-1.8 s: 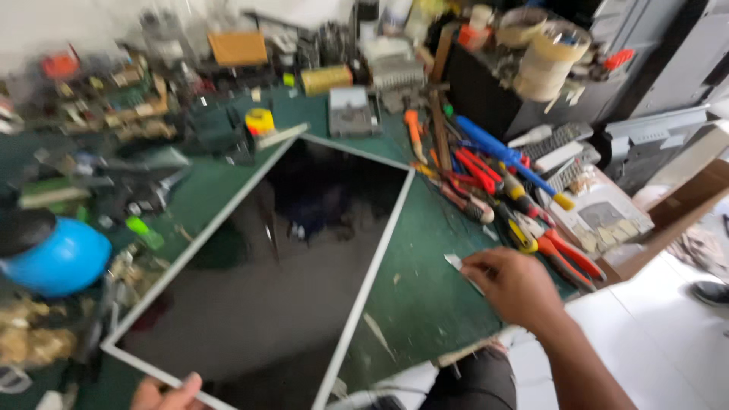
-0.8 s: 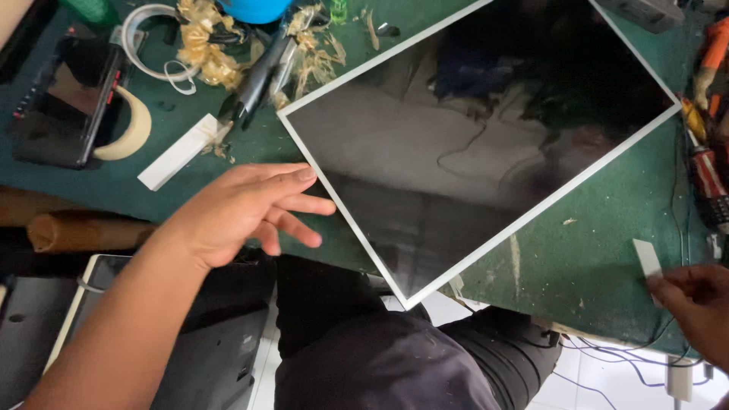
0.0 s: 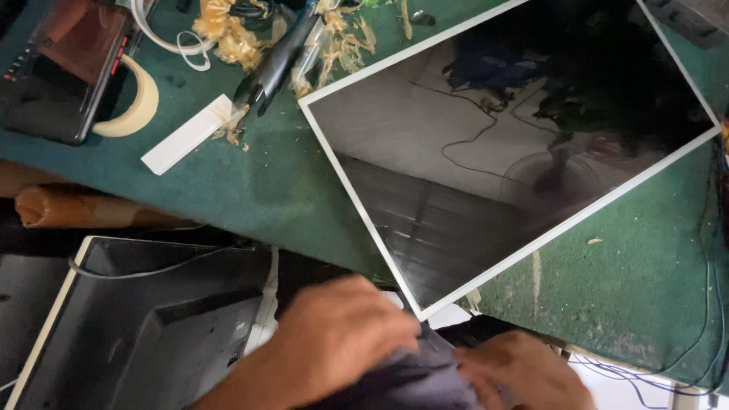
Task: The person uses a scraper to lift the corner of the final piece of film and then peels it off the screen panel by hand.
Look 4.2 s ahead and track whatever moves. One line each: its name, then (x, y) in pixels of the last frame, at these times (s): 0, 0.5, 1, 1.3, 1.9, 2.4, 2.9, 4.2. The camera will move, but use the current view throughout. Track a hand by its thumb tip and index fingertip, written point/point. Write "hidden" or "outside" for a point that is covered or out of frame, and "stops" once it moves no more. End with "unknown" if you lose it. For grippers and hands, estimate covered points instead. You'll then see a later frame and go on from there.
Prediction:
small metal scraper blade: (584, 305) (498, 329) (469, 277) (411, 244) (401, 247) (403, 264) (404, 269) (401, 260)
left hand: (417, 346)/(416, 341) (395, 268)/(384, 284) (348, 231)/(340, 241) (377, 233)/(367, 220) (380, 239)/(368, 236) (380, 236)/(370, 231) stops
right hand: (468, 385)/(455, 372) (510, 349)/(516, 345) (496, 287)/(478, 277) (430, 254)/(418, 241) (425, 252)/(404, 247) (433, 256)/(405, 261) (434, 259)/(406, 265) (432, 253)/(406, 261)

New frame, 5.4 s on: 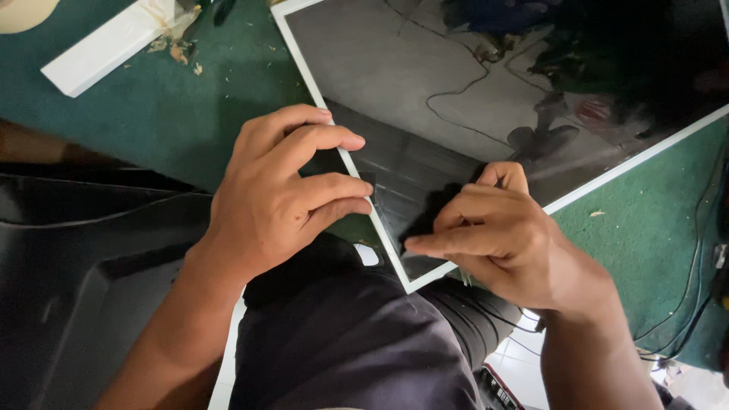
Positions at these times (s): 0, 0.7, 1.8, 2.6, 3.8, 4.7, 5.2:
small metal scraper blade: (409, 254) (410, 254) (420, 273) (454, 295) (419, 277) (413, 280) (422, 288)
left hand: (379, 208)/(367, 194) (380, 210)/(368, 198) (402, 287)/(399, 269) (401, 296)/(404, 297) (388, 239)/(387, 240) (395, 242)/(367, 233) (396, 242)/(370, 231)
right hand: (438, 246)/(411, 254) (443, 248)/(412, 259) (445, 269)/(421, 272) (477, 312)/(473, 296) (426, 285)/(433, 291) (426, 297)/(423, 293) (441, 302)/(427, 300)

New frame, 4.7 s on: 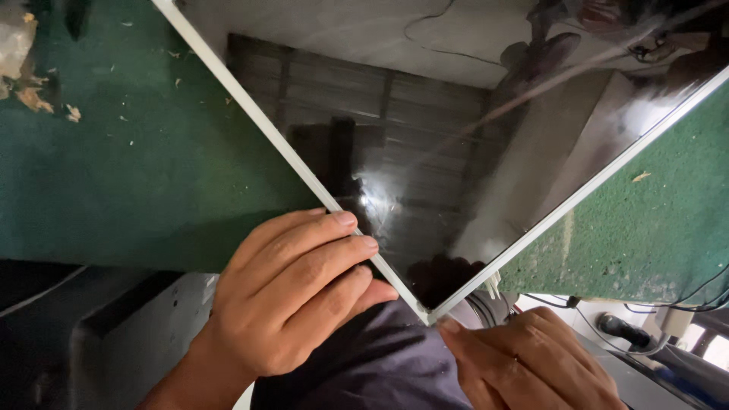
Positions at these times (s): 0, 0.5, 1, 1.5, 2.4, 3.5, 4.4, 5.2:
small metal scraper blade: (431, 318) (444, 323) (447, 315) (450, 303) (438, 297) (435, 305) stops
left hand: (402, 293)/(363, 284) (403, 293)/(366, 279) (406, 292)/(360, 283) (411, 289)/(364, 285) (412, 291)/(377, 277) (400, 275)/(382, 281) (397, 275)/(392, 283) (398, 278)/(393, 284)
right hand: (450, 336)/(446, 335) (469, 338)/(452, 341) (473, 369)/(462, 331) (477, 314)/(468, 311) (486, 291)/(445, 290) (482, 281)/(442, 302) (480, 283)/(446, 302) (479, 282)/(449, 305)

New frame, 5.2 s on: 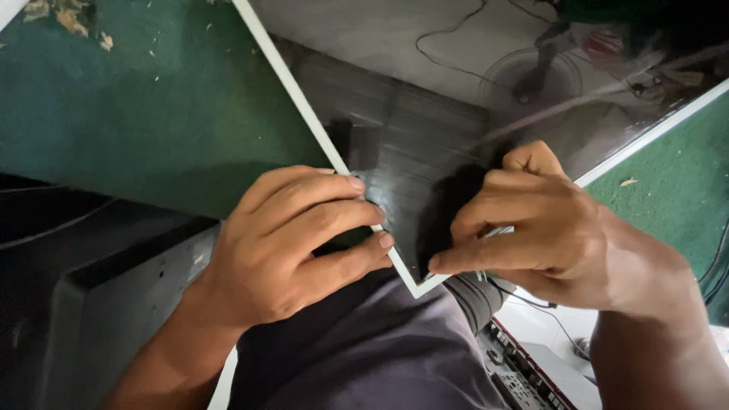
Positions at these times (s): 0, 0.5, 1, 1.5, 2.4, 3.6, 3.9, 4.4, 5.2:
small metal scraper blade: (428, 277) (440, 277) (513, 251) (463, 298) (444, 290) (453, 284) (442, 294) (433, 286) (595, 250)
left hand: (396, 243)/(391, 247) (399, 258)/(394, 254) (426, 320)/(403, 323) (432, 311)/(417, 271) (425, 299)/(408, 274) (425, 308)/(412, 275) (423, 304)/(410, 275) (423, 308)/(406, 259) outside/(411, 360)
right hand: (470, 254)/(440, 276) (479, 258)/(449, 279) (537, 276)/(540, 239) (523, 315)/(485, 305) (486, 299)/(454, 296) (485, 299)/(465, 295) (482, 303)/(456, 301) (493, 285)/(445, 280) (591, 267)/(625, 243)

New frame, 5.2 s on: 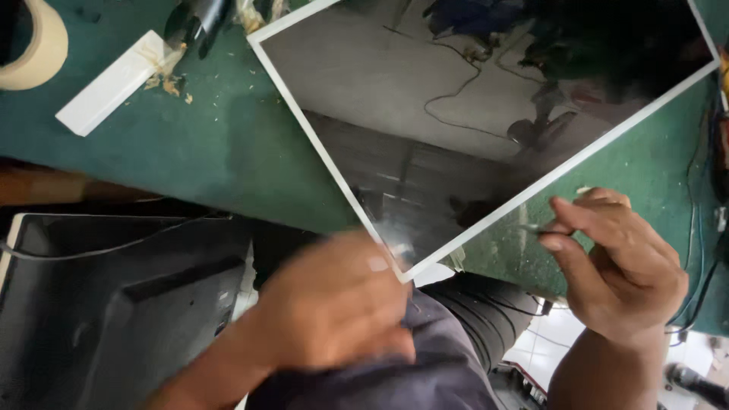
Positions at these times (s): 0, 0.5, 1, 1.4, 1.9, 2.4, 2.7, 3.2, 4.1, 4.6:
small metal scraper blade: (540, 229) (465, 248) hidden hidden hidden (405, 267) (406, 264) (375, 178) (370, 216) (379, 229)
left hand: (415, 358)/(388, 307) (380, 271)/(382, 232) (338, 180)/(313, 116) (338, 179)/(314, 117) (340, 181)/(316, 121) (341, 179)/(314, 119) (342, 178)/(314, 119) (333, 172)/(311, 122) stops
right hand: (541, 245)/(558, 219) (478, 250)/(467, 252) (415, 240)/(399, 246) (415, 240)/(399, 248) (418, 237)/(400, 239) (420, 257)/(411, 267) (423, 251)/(410, 264) (396, 179)/(376, 177) (386, 220)/(382, 218) (401, 224)/(379, 221)

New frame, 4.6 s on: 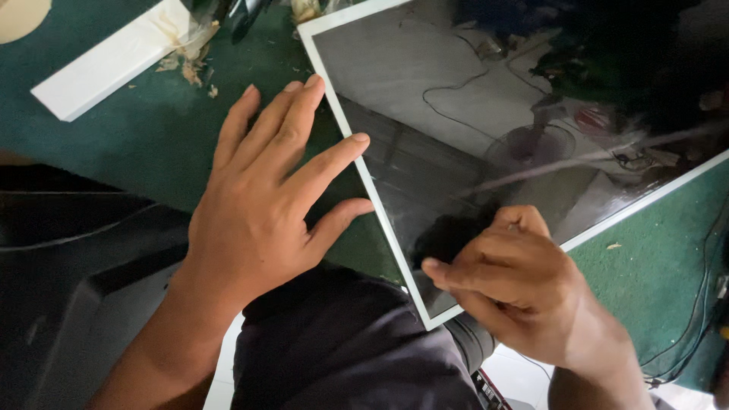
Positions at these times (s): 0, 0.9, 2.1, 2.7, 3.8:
small metal scraper blade: (424, 279) (430, 288) (399, 238) (386, 199) (365, 155)
left hand: (378, 207)/(364, 146) (375, 207)/(364, 148) (367, 202)/(359, 145) (345, 179)/(337, 133) (347, 184)/(316, 100)
right hand: (447, 276)/(428, 273) (457, 283)/(439, 278) (417, 256)/(413, 245) (409, 219)/(406, 195) (388, 176)/(382, 155)

